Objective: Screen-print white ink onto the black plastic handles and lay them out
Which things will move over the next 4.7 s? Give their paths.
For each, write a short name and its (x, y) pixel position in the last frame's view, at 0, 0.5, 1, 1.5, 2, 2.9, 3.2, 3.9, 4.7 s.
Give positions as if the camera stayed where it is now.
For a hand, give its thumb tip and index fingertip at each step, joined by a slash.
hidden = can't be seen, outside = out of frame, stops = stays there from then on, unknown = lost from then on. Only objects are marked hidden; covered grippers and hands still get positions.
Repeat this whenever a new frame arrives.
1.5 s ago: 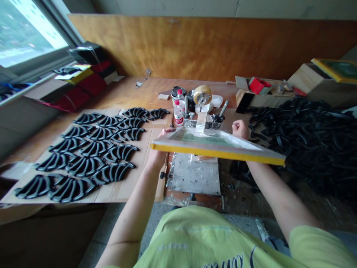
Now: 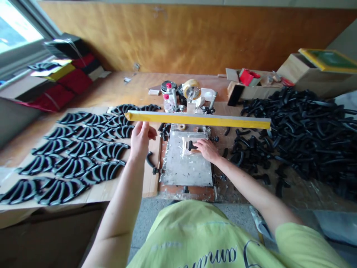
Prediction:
screen-printing frame with green mesh: (195, 120) (191, 153) (191, 158) (191, 159) (192, 149) (196, 122) (196, 122) (193, 150) (192, 158)
small wooden squeegee: (191, 109) (191, 109) (186, 133) (184, 144) (188, 111) (188, 111) (188, 111) (188, 111) (186, 140)
curved black plastic handle: (194, 146) hidden hidden hidden hidden (140, 165) (143, 162) stops
curved black plastic handle: hidden hidden hidden hidden hidden (221, 158) (206, 144) hidden hidden
left hand: (148, 121)/(154, 123) (155, 141)/(164, 143) (168, 160)/(166, 155) (167, 159)/(166, 155) (154, 137)/(163, 140) (142, 162)/(147, 171) (147, 160)/(146, 169) (155, 138)/(164, 139) (167, 160)/(166, 155)
right hand: (198, 149)/(194, 147) (213, 137)/(211, 132) (190, 136)/(190, 138) (192, 146)/(191, 148) (208, 109)/(211, 100) (224, 156)/(216, 155) (208, 148)/(205, 145) (218, 131)/(214, 130) (194, 143)/(192, 145)

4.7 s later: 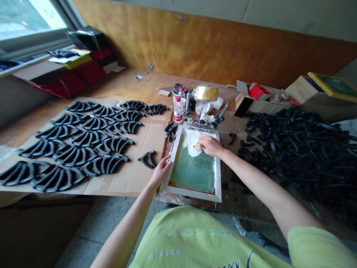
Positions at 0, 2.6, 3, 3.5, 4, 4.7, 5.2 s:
screen-printing frame with green mesh: (195, 163) (201, 161) (196, 163) (196, 164) (203, 158) (213, 128) (213, 128)
small wooden squeegee: (198, 145) (199, 124) (197, 137) (196, 151) (209, 120) stops
curved black plastic handle: hidden hidden hidden hidden hidden (179, 165) (137, 170)
left hand: (173, 162)/(171, 157) (169, 151)/(172, 150) (172, 164)/(169, 158) (171, 164)/(169, 158) (165, 145)/(169, 144) (177, 163)/(182, 168) (139, 171)/(141, 182)
right hand: (201, 148)/(198, 150) (223, 140)/(222, 138) (198, 138)/(196, 138) (201, 152)/(197, 153) (213, 122)/(213, 114) (196, 166)/(190, 165) (236, 156)/(236, 156)

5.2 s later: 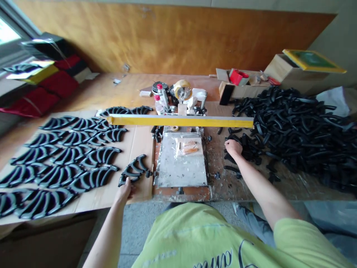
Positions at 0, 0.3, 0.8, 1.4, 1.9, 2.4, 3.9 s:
screen-printing frame with green mesh: (182, 121) (182, 121) (183, 156) (184, 160) (184, 160) (190, 124) (192, 116)
small wooden squeegee: (182, 109) (182, 109) (182, 109) (180, 148) (179, 137) (184, 109) (184, 109)
curved black plastic handle: (127, 178) (124, 180) (124, 180) (124, 180) (124, 180) hidden (117, 182)
curved black plastic handle: (229, 141) (192, 144) hidden hidden hidden (188, 146) (127, 189)
left hand: (130, 178)/(134, 188) (134, 148)/(139, 151) (144, 149)/(156, 150) (159, 165)/(158, 159) (158, 164)/(156, 158) (135, 123)/(149, 124) (130, 185)/(133, 185)
right hand: (224, 144)/(225, 144) (198, 147)/(193, 144) (206, 137)/(203, 134) (187, 146)/(186, 148) (183, 140)/(178, 134) (203, 135)/(202, 133) (136, 180)/(135, 175)

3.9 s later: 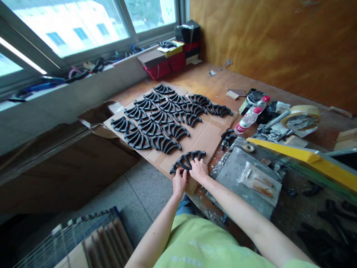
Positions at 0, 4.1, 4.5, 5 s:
curved black plastic handle: hidden hidden (335, 247) (261, 182)
left hand: (185, 171)/(185, 171) (207, 161)/(200, 157) (220, 173)/(211, 167) (230, 169)/(220, 165)

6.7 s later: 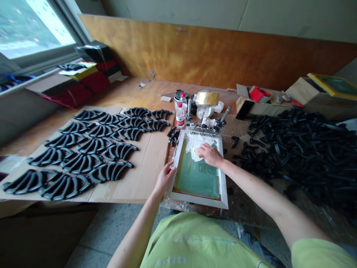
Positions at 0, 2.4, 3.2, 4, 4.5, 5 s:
screen-printing frame with green mesh: (199, 169) hidden (200, 169) (218, 131) (215, 134) (215, 134)
small wooden squeegee: (199, 152) (203, 128) (200, 150) (209, 123) stops
curved black plastic handle: hidden hidden hidden (206, 156) (158, 170) (154, 169)
curved black plastic handle: hidden hidden hidden hidden (232, 162) (206, 154)
right hand: (204, 154)/(200, 156) (224, 147)/(221, 145) (203, 153)/(201, 155) unknown

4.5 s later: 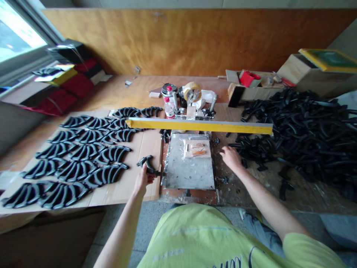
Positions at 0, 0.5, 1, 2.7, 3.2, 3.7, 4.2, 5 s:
screen-printing frame with green mesh: (196, 126) (196, 126) (193, 155) (198, 122) (198, 125) (198, 125) (194, 155) (193, 161)
small wooden squeegee: (191, 112) (191, 112) (191, 112) (191, 112) (191, 112) (191, 112) (191, 112) (186, 138)
curved black plastic handle: (224, 151) (198, 146) hidden (194, 148) (149, 171) (143, 172) (132, 175) (132, 175)
right hand: (220, 155)/(218, 152) (203, 149)/(198, 147) (215, 139)/(213, 139) (206, 144)/(206, 139) (216, 161)/(212, 155) (208, 150)/(204, 144) (214, 139)/(212, 140) (194, 138)/(193, 139)

